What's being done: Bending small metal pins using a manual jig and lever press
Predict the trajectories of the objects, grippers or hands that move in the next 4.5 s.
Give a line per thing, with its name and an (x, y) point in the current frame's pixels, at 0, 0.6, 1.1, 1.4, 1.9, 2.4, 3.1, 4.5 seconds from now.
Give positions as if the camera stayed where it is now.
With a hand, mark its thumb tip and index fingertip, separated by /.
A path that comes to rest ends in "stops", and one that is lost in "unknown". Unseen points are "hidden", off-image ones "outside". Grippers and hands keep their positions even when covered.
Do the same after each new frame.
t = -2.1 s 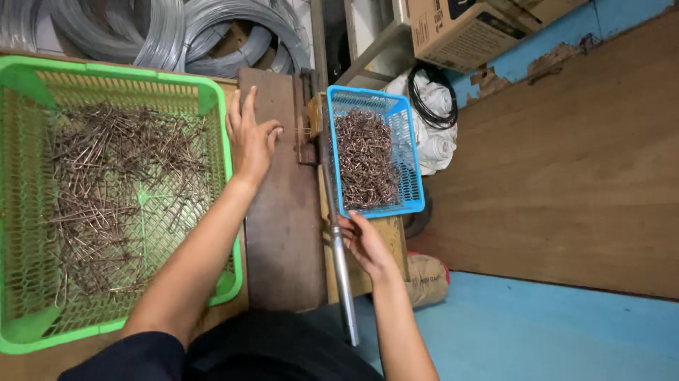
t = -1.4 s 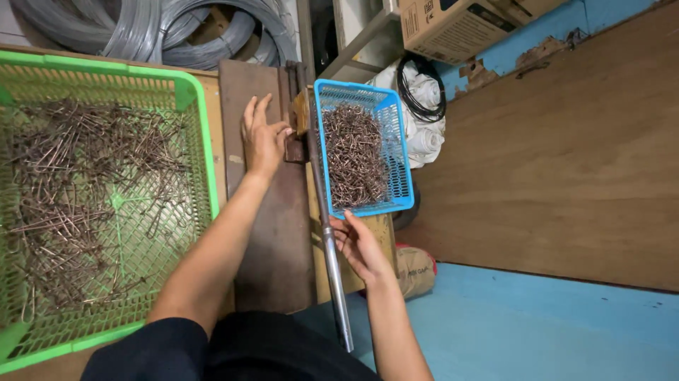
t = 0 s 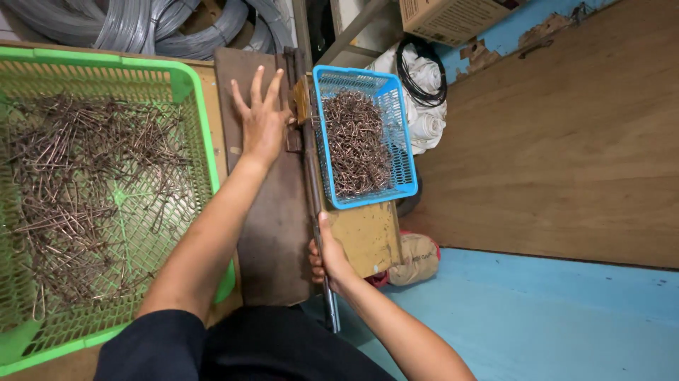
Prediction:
copper-coloured wire pin: (299, 120) (298, 119) (298, 118) (297, 122) (297, 123) (294, 127) (292, 150) (362, 181)
left hand: (294, 118)/(291, 116) (291, 123)/(284, 105) (292, 119)/(287, 111) (290, 122)/(288, 115) (292, 122)/(294, 117) (288, 127)/(287, 121) (282, 149)/(279, 146) (357, 182)/(358, 177)
right hand: (327, 214)/(319, 252) (314, 212)/(304, 253) (314, 214)/(306, 250) (314, 214)/(303, 259) (318, 215)/(308, 254) (343, 220)/(313, 255) (359, 216)/(317, 251) (370, 186)/(373, 185)

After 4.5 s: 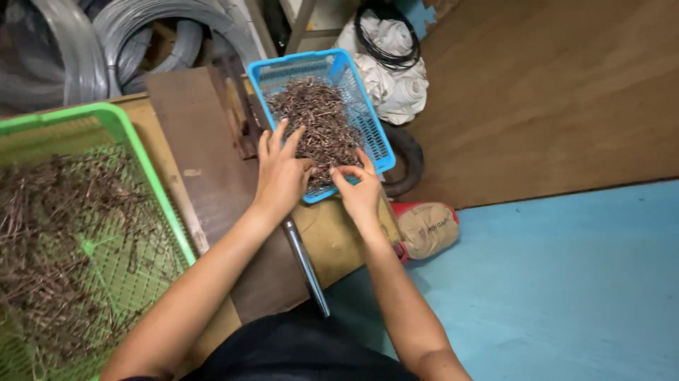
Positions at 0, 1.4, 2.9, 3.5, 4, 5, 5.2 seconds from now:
steel press lever: (289, 224) (289, 224) (289, 224) (289, 224) (289, 224) (289, 225) (300, 214)
copper-coloured wire pin: hidden hidden (144, 287) (180, 244) (210, 223) (216, 134) (218, 131)
left hand: (314, 171)/(313, 166) (88, 310)/(67, 294) (140, 307)/(153, 296) (154, 258)/(155, 250) (188, 231)/(190, 226) (202, 142)/(201, 139) (205, 138)/(202, 134)
right hand: (333, 171)/(337, 169) (111, 308)/(100, 286) (140, 277)/(137, 258) (200, 229)/(198, 235) (232, 213)/(229, 218) (292, 201)/(285, 218) (313, 188)/(294, 207)

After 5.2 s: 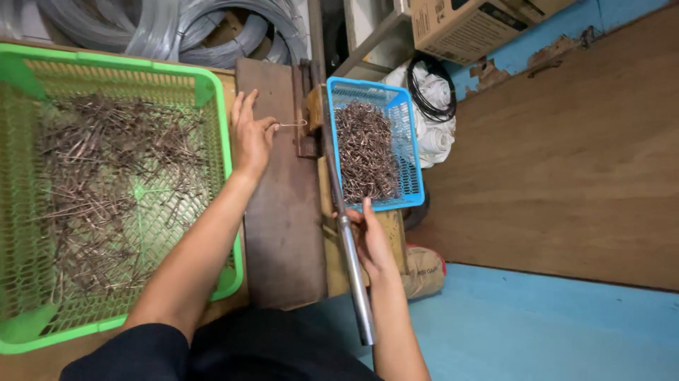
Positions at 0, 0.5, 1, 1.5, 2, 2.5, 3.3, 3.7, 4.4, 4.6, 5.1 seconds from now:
steel press lever: (344, 220) (345, 224) (336, 224) (333, 223) (331, 225) (326, 224) (325, 222) (328, 223) (336, 223) (348, 213) (344, 219)
copper-coloured wire pin: (291, 125) (311, 125) (314, 127) (312, 125) (317, 125) (317, 124) (314, 124) (315, 125) (314, 128) (312, 129) (312, 150)
left hand: (277, 127)/(276, 123) (304, 125)/(303, 123) (304, 125)/(303, 124) (305, 121)/(300, 104) (307, 125)/(308, 124) (303, 118)/(303, 96) (309, 123)/(310, 123) (310, 124)/(310, 124) (307, 127)/(307, 126) (307, 127)/(307, 127) (306, 149)/(306, 146)
right hand: (365, 201)/(338, 212) (372, 203)/(339, 214) (354, 201)/(327, 216) (342, 200)/(328, 216) (339, 231)/(314, 257) (332, 223)/(323, 259) (328, 224)/(314, 261) (328, 222)/(314, 262) (359, 231)/(320, 264) (388, 225)/(331, 260) (377, 222)/(326, 259)

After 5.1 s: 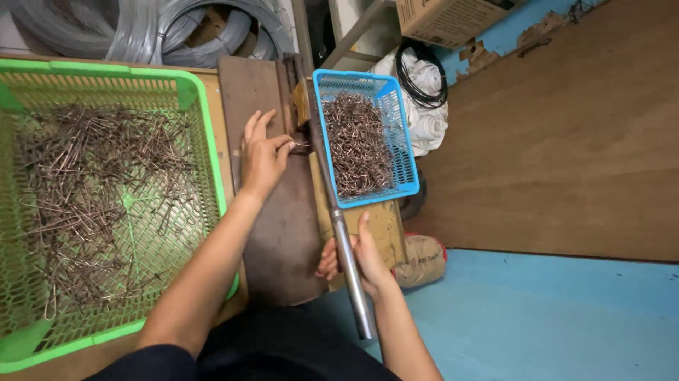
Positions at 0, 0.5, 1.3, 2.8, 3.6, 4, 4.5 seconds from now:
steel press lever: (336, 214) (318, 224) stops
copper-coloured wire pin: (300, 146) (292, 153) (347, 184) hidden hidden hidden hidden
left hand: (293, 145)/(293, 142) (278, 156)/(276, 152) (340, 181)/(340, 175) (115, 273)/(94, 249) (110, 267)/(101, 255) (111, 262)/(99, 253) (112, 251)/(101, 233)
right hand: (370, 215)/(321, 255) (330, 223)/(306, 254) (353, 188)/(356, 188) (116, 252)/(114, 224) (110, 233)/(120, 221) (109, 229)/(117, 215) (133, 203)/(132, 207)

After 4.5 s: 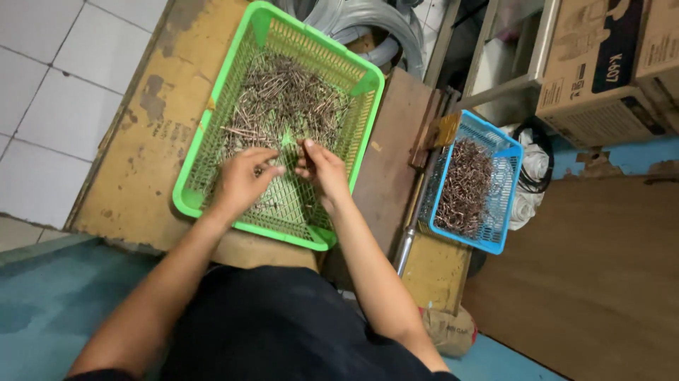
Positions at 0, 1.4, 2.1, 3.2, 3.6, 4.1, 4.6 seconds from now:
steel press lever: (408, 233) (408, 233) (439, 230) (430, 230) (427, 231) (418, 233) (426, 229)
copper-coloured wire pin: (294, 153) (413, 153) (422, 136) (436, 147) (437, 146) stops
left hand: (280, 168)/(278, 152) (400, 147)/(403, 144) (410, 131)/(411, 128) (429, 144)/(430, 142) (428, 144)/(427, 142) (429, 145)/(429, 143) (431, 145)/(433, 142)
right hand: (307, 142)/(300, 145) (424, 213)/(427, 215) (465, 218)/(444, 221) (457, 215)/(431, 220) (450, 213)/(428, 221) (426, 231)/(397, 232) (432, 236)/(405, 267)

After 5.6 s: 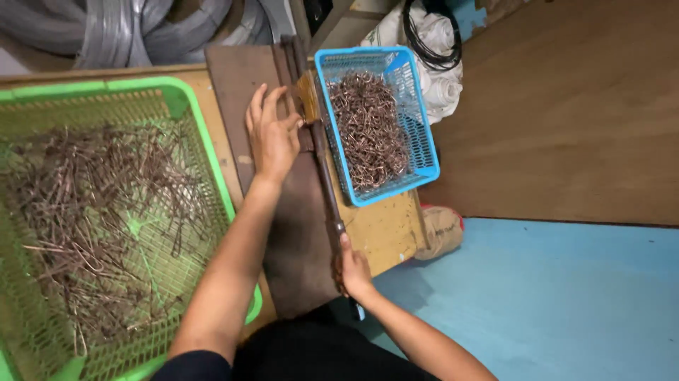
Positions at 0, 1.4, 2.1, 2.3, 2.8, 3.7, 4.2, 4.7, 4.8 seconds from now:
steel press lever: (339, 226) (372, 221) (355, 230) (343, 230) stops
copper-coloured wire pin: (309, 123) (307, 128) (302, 160) (302, 160) (315, 170) hidden hidden hidden hidden
left hand: (303, 124)/(304, 118) (301, 128)/(300, 125) (291, 162)/(289, 158) (285, 162)/(283, 156) (305, 171)/(304, 164) (395, 134)/(403, 115) (389, 147)/(382, 138) (215, 218)/(211, 205) (185, 246)/(176, 228)
right hand: (342, 234)/(333, 277) (409, 233)/(378, 288) (379, 237)/(356, 281) (361, 236)/(336, 271) (347, 208)/(351, 202) (420, 133)/(426, 131) (406, 149)/(409, 141) (252, 200)/(249, 193) (202, 240)/(196, 236)

